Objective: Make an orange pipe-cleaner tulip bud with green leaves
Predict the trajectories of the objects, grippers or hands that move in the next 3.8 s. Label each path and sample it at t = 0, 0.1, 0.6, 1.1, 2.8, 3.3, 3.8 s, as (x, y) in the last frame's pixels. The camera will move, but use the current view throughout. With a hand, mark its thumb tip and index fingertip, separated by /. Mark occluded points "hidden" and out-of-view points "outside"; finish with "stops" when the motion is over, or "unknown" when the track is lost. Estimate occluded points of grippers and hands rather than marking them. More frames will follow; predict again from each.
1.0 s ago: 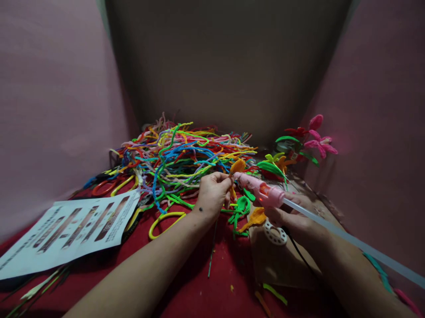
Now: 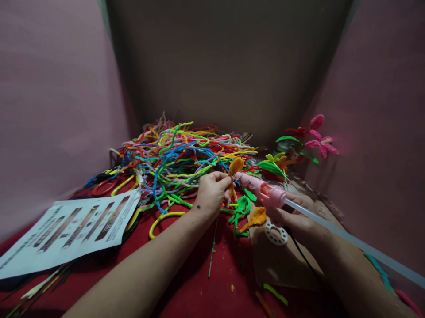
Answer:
pink hot glue gun: (266, 192) (266, 192) (269, 190) (268, 189) hidden (277, 183) (279, 182)

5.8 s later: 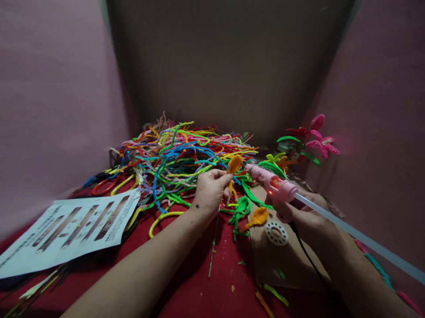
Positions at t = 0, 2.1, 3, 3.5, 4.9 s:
pink hot glue gun: (275, 185) hidden (270, 188) (266, 191) hidden

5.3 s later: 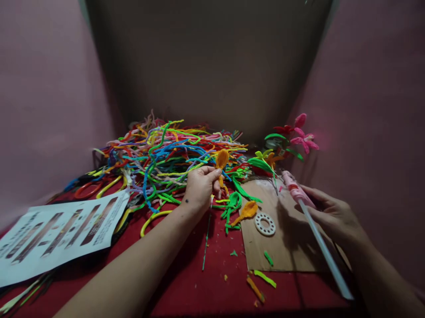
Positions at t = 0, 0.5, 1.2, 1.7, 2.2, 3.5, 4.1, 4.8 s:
pink hot glue gun: (296, 193) (300, 207) (313, 215) stops
orange pipe-cleaner petal: (222, 159) (223, 159) (225, 160) (226, 161) (228, 163) (233, 164) (239, 165) (236, 169)
orange pipe-cleaner petal: (249, 210) (249, 210) (249, 210) (249, 210) (246, 209) (260, 175) (263, 172) (261, 168)
left hand: (224, 170)/(221, 174) (226, 171)/(222, 174) (227, 171)/(223, 175) (229, 173)/(225, 177) (231, 175)/(228, 180) (235, 175)/(227, 177) (241, 177)/(231, 177) (242, 179)/(236, 178)
right hand: (296, 203)/(294, 187) (304, 213)/(300, 195) (266, 203)/(261, 202) (256, 195)/(252, 190) (250, 204)/(248, 203) (254, 188)/(255, 175) (254, 183)/(258, 173) (253, 183)/(259, 177)

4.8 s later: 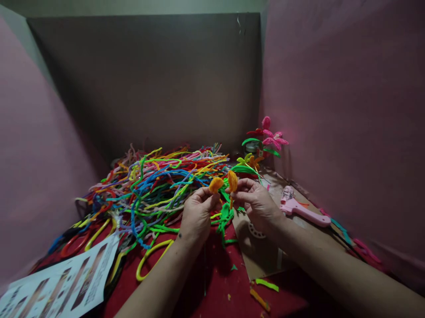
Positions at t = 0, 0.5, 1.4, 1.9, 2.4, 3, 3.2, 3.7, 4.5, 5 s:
orange pipe-cleaner petal: (216, 185) (219, 184) (223, 187) (223, 189) (224, 200) (228, 197) (232, 197) (234, 194) (234, 199) (236, 201)
orange pipe-cleaner petal: (232, 181) (231, 184) (229, 187) (229, 189) (229, 199) (234, 196) (237, 197) (240, 194) (241, 197) (242, 198)
left hand: (222, 193)/(219, 193) (226, 197)/(221, 199) (235, 201)/(229, 204) (231, 205)/(230, 207) (223, 211)/(228, 215) (225, 210)/(225, 217) (227, 208)/(225, 209) (233, 202)/(225, 197) (233, 214)/(231, 192) (225, 214)/(232, 204)
right hand: (232, 195)/(238, 187) (230, 198)/(237, 190) (229, 200)/(233, 191) (227, 204)/(227, 195) (226, 208)/(224, 205) (230, 207)/(229, 206) (231, 208)/(231, 209) (239, 199)/(237, 199) (248, 197)/(239, 195) (251, 199)/(239, 196)

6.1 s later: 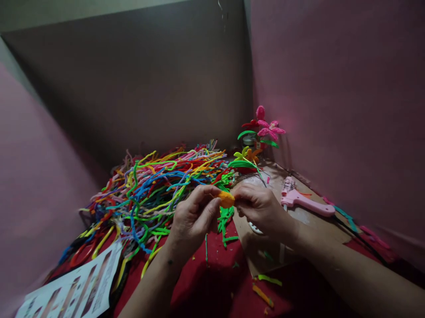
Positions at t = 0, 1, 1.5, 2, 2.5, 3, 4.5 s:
orange pipe-cleaner petal: (225, 200) (222, 201) (226, 186) (223, 186) (224, 186) (223, 189) (226, 185)
orange pipe-cleaner petal: (229, 199) (225, 199) (230, 184) (227, 185) (228, 185) (228, 188) (229, 184)
left hand: (220, 200)/(221, 196) (211, 190)/(216, 188) (225, 197)/(221, 198) (228, 198)/(226, 202) (230, 198)/(228, 202) (230, 200)/(228, 207) (193, 185)/(193, 193)
right hand: (237, 202)/(230, 206) (230, 209)/(234, 213) (234, 197)/(237, 198) (231, 196)/(235, 189) (234, 192)/(235, 190) (234, 195)/(232, 192) (236, 199)/(233, 191)

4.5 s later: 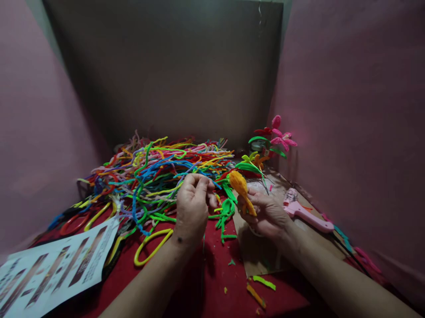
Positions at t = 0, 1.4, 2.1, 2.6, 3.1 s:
orange pipe-cleaner petal: (236, 183) (238, 185) (238, 185) (246, 176) (243, 182)
orange pipe-cleaner petal: (240, 182) (242, 184) (242, 185) (250, 176) (247, 181)
left hand: (210, 175)/(207, 183) (239, 201)/(238, 204) (233, 208)/(239, 211) (213, 177)/(213, 192) (234, 239)/(231, 248)
right hand: (245, 197)/(241, 190) (238, 202)/(236, 197) (239, 199)/(237, 198) (245, 190)/(245, 191) (243, 197)/(244, 197)

